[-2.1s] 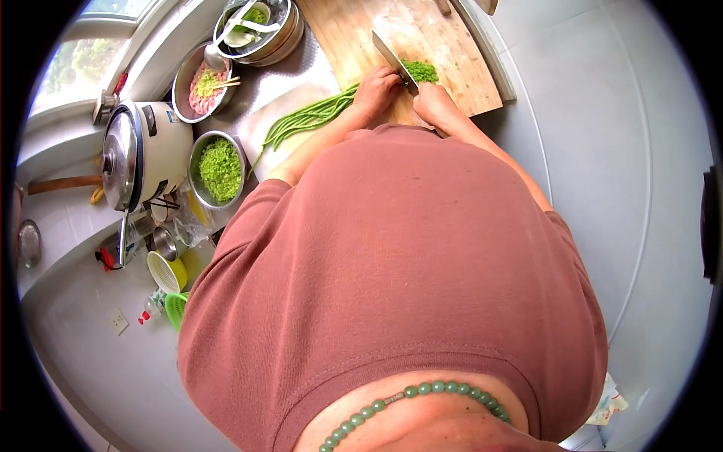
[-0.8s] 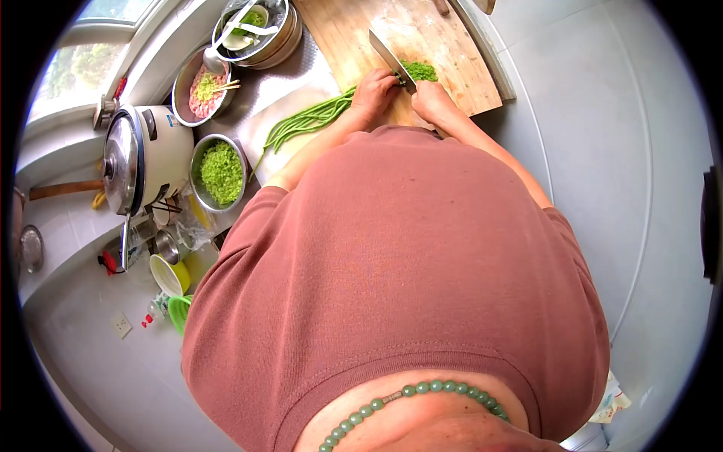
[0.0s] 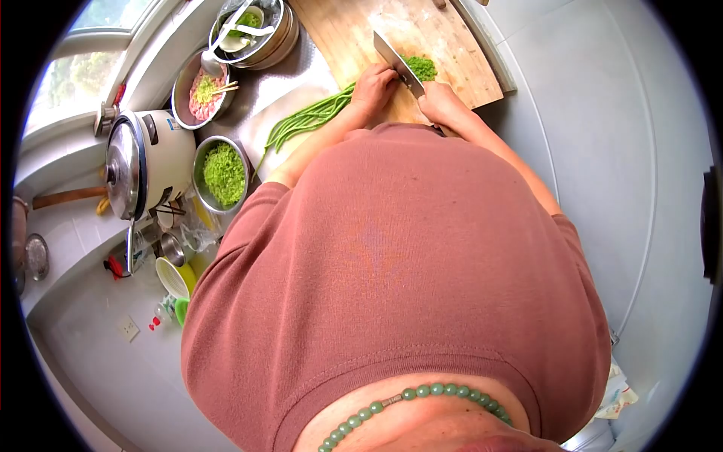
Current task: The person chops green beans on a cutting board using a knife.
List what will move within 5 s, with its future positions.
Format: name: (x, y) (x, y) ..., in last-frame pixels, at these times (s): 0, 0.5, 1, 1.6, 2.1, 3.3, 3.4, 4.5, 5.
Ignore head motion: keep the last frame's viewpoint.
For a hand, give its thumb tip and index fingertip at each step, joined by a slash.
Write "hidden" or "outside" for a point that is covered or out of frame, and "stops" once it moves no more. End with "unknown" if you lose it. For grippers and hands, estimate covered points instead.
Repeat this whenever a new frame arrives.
steel kitchen cleaver: (398, 62) (389, 56) (393, 60) (396, 63) (389, 56) (384, 56) (385, 56) (396, 66) (386, 58)
right hand: (424, 99)/(424, 101) (414, 89)/(415, 90) (420, 94)/(420, 94) (424, 97)/(424, 99) (415, 89)/(415, 89) (411, 88)/(411, 89) (411, 88)/(412, 87) (423, 98)/(422, 97) (414, 92)/(413, 91)

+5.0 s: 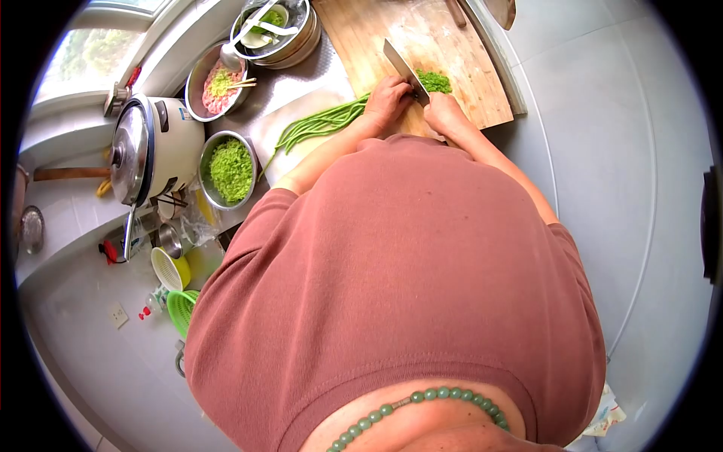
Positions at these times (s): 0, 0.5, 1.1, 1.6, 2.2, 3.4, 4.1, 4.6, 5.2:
steel kitchen cleaver: (406, 71) (407, 72) (413, 80) (403, 71) (414, 79) (407, 75) (407, 79) (403, 73) (418, 89)
right hand: (430, 107)/(429, 107) (431, 108)/(429, 106) (437, 114)/(435, 115) (427, 104)/(427, 104) (439, 115)/(437, 113) (431, 109)/(429, 109) (432, 112)/(432, 113) (429, 106)/(428, 106) (445, 122)/(441, 120)

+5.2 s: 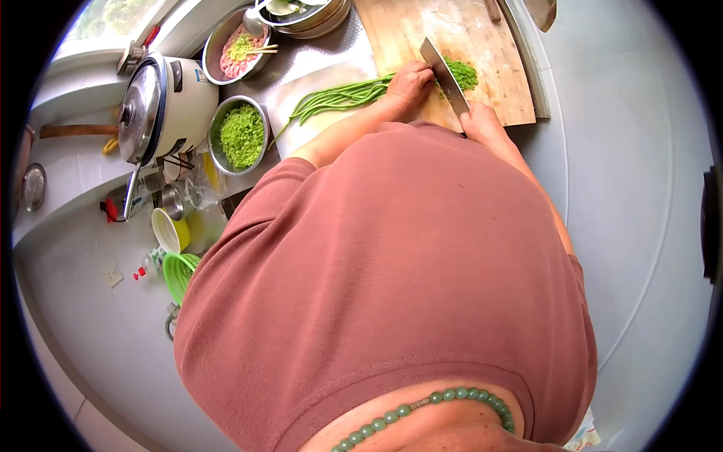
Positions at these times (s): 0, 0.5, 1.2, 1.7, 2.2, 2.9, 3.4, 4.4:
steel kitchen cleaver: (444, 76) (434, 65) (439, 69) (438, 72) (432, 61) (444, 75) (432, 63) (442, 75)
right hand: (467, 113)/(463, 110) (456, 99)/(456, 100) (460, 103)/(457, 102) (460, 111)/(458, 109) (453, 98)/(452, 98) (466, 113)/(463, 108) (452, 100)/(452, 100) (464, 114)/(462, 110)

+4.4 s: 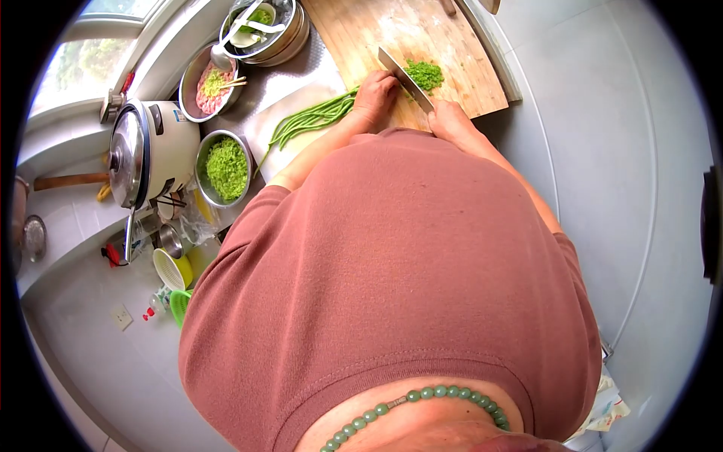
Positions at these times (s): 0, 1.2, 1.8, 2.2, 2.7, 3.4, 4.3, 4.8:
steel kitchen cleaver: (406, 78) (397, 70) (401, 76) (391, 67) (392, 67) (397, 73) (396, 70) (401, 74)
right hand: (433, 112)/(431, 109) (423, 100)/(421, 99) (427, 108)/(426, 105) (418, 98)/(417, 97) (420, 98)/(418, 96) (427, 105)/(424, 104) (424, 101)/(421, 99) (428, 107)/(426, 105)

